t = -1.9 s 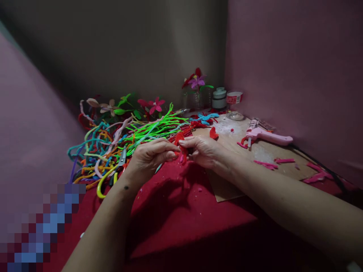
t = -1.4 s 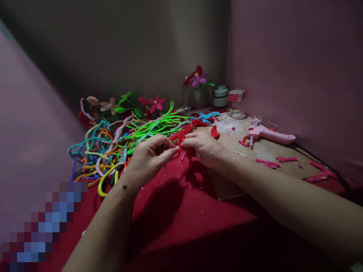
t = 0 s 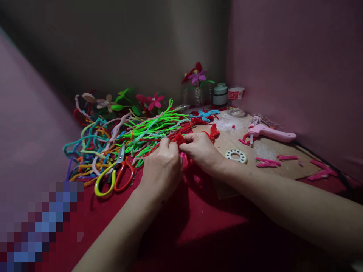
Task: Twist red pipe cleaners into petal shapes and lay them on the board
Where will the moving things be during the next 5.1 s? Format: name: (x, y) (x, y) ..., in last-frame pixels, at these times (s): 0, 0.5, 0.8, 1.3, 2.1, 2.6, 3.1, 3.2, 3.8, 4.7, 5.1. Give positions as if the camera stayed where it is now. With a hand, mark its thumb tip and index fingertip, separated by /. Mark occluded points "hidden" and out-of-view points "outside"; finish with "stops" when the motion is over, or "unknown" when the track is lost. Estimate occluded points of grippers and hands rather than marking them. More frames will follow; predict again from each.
left hand: (176, 152)/(175, 155) (177, 152)/(174, 154) (173, 147)/(172, 148) (180, 148)/(181, 153) (177, 150)/(177, 155) (182, 149)/(180, 137) (180, 145)/(176, 148) (179, 143)/(176, 147) (185, 151)/(182, 154) (186, 153)/(183, 141) (181, 156)/(185, 151)
right hand: (180, 148)/(178, 151) (181, 149)/(177, 149) (183, 146)/(180, 144) (181, 149)/(179, 146) (180, 149)/(177, 149) (180, 144)/(181, 146) (181, 143)/(180, 144) (181, 143)/(180, 144) (183, 145)/(182, 146) (181, 138)/(183, 138) (182, 134)/(182, 138)

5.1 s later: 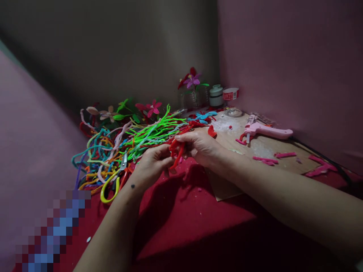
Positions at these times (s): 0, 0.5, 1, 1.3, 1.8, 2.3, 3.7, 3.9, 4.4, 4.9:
red pipe cleaner petal: (176, 147) (178, 147) (175, 145) (176, 144) (175, 148) (174, 146) (173, 140) (174, 139) (172, 138) (170, 138)
left hand: (178, 161)/(182, 155) (177, 149)/(176, 149) (172, 150)/(175, 156) (171, 150)/(173, 151) (170, 154)/(171, 154) (175, 153)/(171, 152) (176, 150)/(174, 150) (176, 150)/(174, 149) (173, 148)/(171, 144) (172, 147)/(171, 142)
right hand: (177, 139)/(177, 143) (174, 139)/(178, 146) (173, 149)/(172, 151) (176, 148)/(173, 150) (176, 153)/(174, 155) (175, 153)/(175, 155) (171, 144)/(179, 144) (171, 147)/(178, 147) (171, 142)/(172, 148) (172, 137)/(179, 144)

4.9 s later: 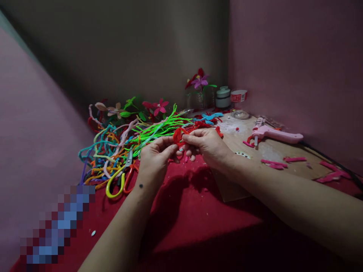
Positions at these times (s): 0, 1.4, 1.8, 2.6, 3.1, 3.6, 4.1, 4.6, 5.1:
red pipe cleaner petal: (179, 136) (182, 137) (179, 142) (177, 145) (178, 149) (179, 149) (180, 146) (178, 154) (178, 154)
left hand: (181, 145)/(179, 141) (182, 153)/(180, 156) (182, 146)/(181, 145) (181, 149)/(174, 146) (180, 147)/(177, 148) (180, 145)/(177, 149) (181, 151)/(178, 148) (180, 147)/(179, 152) (177, 145)/(175, 152)
right hand: (181, 135)/(187, 142) (179, 146)/(182, 145) (176, 155)/(182, 153) (179, 154)/(176, 155) (174, 158)/(172, 163) (178, 157)/(180, 160) (178, 156)/(182, 159) (179, 162)/(180, 167) (181, 158)/(182, 164)

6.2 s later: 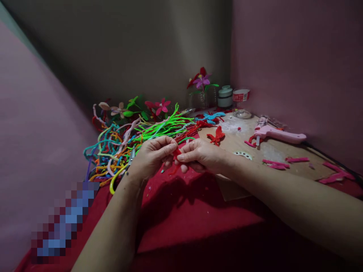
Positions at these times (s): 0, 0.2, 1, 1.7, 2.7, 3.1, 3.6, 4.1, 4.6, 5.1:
red pipe cleaner petal: (176, 155) (176, 156) (177, 154) (186, 138) (189, 137) (190, 136) (190, 134) (187, 140) (186, 141) (187, 136)
left hand: (177, 145)/(177, 148) (179, 144)/(177, 150) (178, 142)/(178, 147) (183, 144)/(184, 151) (188, 148)/(188, 150) (188, 146)/(187, 149) (187, 145)/(186, 146) (188, 147)/(184, 155) (189, 150)/(183, 155) (188, 147)/(186, 155)
right hand: (178, 159)/(180, 165) (178, 160)/(182, 164) (179, 154)/(180, 161) (183, 142)/(190, 144) (186, 141)/(193, 140) (185, 140)/(191, 140) (186, 139)/(192, 138) (186, 129)/(190, 139) (186, 129)/(190, 141) (183, 137)/(190, 145)

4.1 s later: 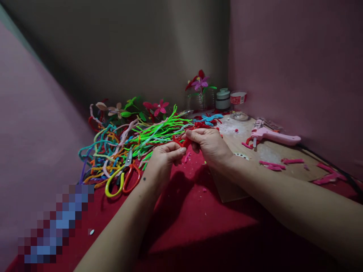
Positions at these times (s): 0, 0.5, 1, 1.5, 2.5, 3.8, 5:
red pipe cleaner petal: (185, 141) (184, 142) (185, 137) (186, 137) (182, 140) (177, 140) (176, 143)
left hand: (186, 149)/(182, 157) (187, 151)/(180, 157) (185, 148)/(184, 157) (184, 145)/(184, 153) (180, 147)/(179, 149) stops
right hand: (184, 130)/(188, 140) (184, 130)/(188, 142) (181, 139)/(187, 146) (181, 137)/(186, 145) (179, 152)/(177, 145) (178, 147)/(182, 149) (179, 153)/(182, 157)

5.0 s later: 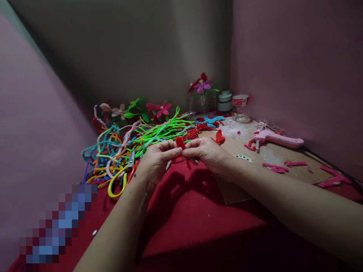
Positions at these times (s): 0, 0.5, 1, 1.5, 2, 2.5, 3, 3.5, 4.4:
red pipe cleaner petal: (180, 144) (181, 144) (178, 156) (179, 153) (180, 154) (184, 144) (186, 140) (193, 131) (195, 130)
left hand: (183, 149)/(181, 150) (185, 148)/(183, 148) (179, 149)/(178, 148) (180, 145)/(180, 147) (179, 147)/(179, 153) (186, 154)/(183, 157) (182, 147)/(181, 155) (193, 146)/(191, 150) (184, 146)/(182, 146)
right hand: (183, 154)/(186, 158) (185, 156)/(188, 159) (183, 165)/(186, 164) (184, 160)/(187, 163) (180, 161)/(187, 166) (183, 148)/(189, 156) (184, 145)/(191, 152) (189, 135)/(190, 142) (193, 135)/(193, 143)

